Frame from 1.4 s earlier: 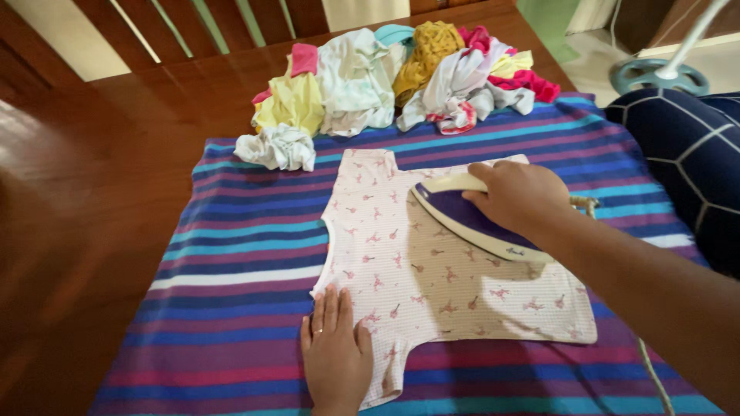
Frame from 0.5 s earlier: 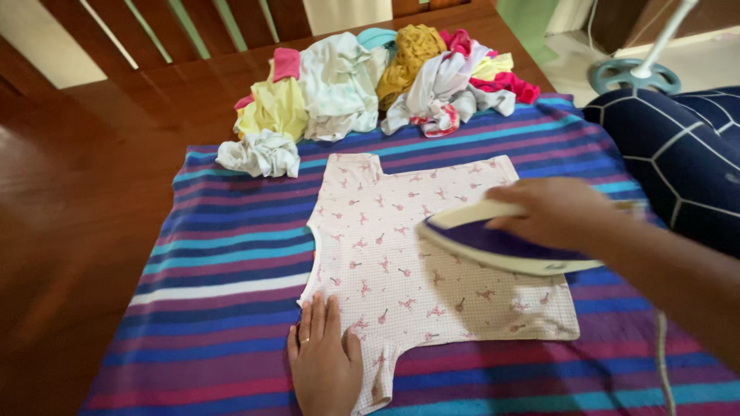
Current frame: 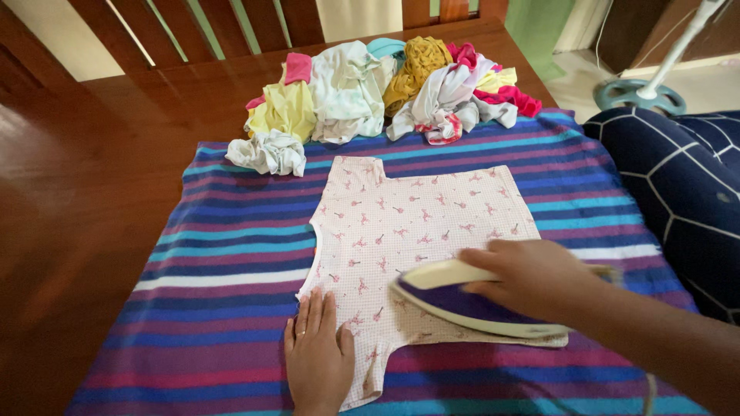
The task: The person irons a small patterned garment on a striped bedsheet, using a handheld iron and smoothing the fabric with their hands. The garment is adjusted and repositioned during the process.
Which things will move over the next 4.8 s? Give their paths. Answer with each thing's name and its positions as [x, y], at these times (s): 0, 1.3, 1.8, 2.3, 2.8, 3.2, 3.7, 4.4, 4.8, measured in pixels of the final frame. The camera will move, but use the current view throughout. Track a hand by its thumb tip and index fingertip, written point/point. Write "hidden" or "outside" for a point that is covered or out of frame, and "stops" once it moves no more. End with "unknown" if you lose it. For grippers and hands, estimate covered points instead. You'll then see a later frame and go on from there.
purple and white clothes iron: [486, 300] [378, 322] [494, 318] [527, 244] [559, 291] [513, 289] [497, 296] [439, 291] [556, 275]
left hand: [344, 325]/[326, 294] [269, 339]/[255, 314] [374, 300]/[364, 267] [396, 308]/[385, 270] [404, 311]/[393, 267] [395, 303]/[389, 267] [341, 293]/[333, 258] [336, 273]/[318, 234] [406, 299]/[407, 259]
right hand: [470, 292]/[457, 257] [364, 324]/[353, 296] [478, 314]/[465, 274] [512, 212]/[532, 204] [542, 265]/[547, 235] [507, 283]/[496, 249] [494, 295]/[479, 262] [426, 291]/[425, 264] [547, 249]/[565, 233]

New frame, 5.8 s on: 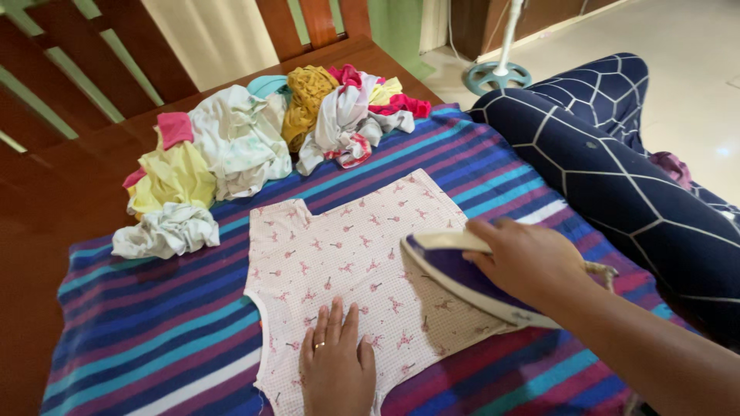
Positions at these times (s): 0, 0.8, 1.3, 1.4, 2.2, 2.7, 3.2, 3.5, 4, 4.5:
purple and white clothes iron: [483, 277] [486, 305] [359, 356] [347, 360] [471, 226] [380, 244] [469, 188] [439, 202] [352, 231] [461, 175]
left hand: [364, 340]/[350, 301] [366, 340]/[349, 298] [217, 379]/[187, 354] [201, 376]/[174, 357] [349, 304]/[336, 274] [305, 312]/[291, 284] [303, 311]/[290, 282] [303, 309]/[289, 281] [292, 315]/[281, 289] [294, 312]/[282, 287]
right hand: [472, 258]/[474, 233] [488, 303]/[462, 269] [350, 368]/[332, 337] [337, 375]/[318, 344] [450, 216]/[452, 189] [364, 242]/[371, 221] [454, 174]/[465, 155] [425, 197]/[424, 173] [334, 227]/[342, 208] [440, 164]/[449, 147]

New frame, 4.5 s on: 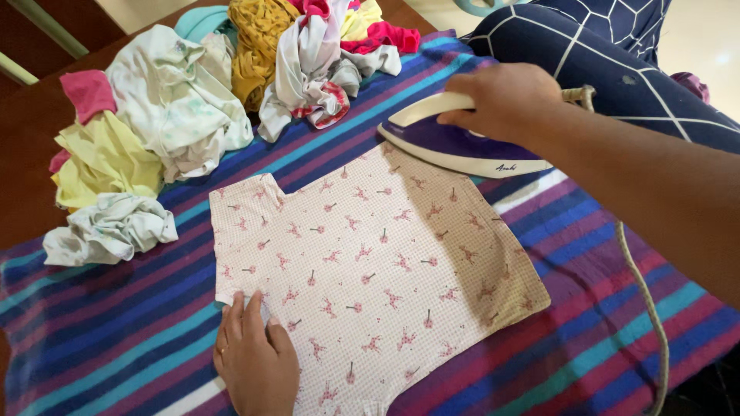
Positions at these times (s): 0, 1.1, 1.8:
purple and white clothes iron: [465, 136] [441, 252] [435, 334]
left hand: [273, 322]/[255, 293] [273, 325]/[254, 297] [274, 378]/[249, 357]
right hand: [438, 124]/[447, 98] [432, 258]/[413, 220] [423, 346]/[412, 300]

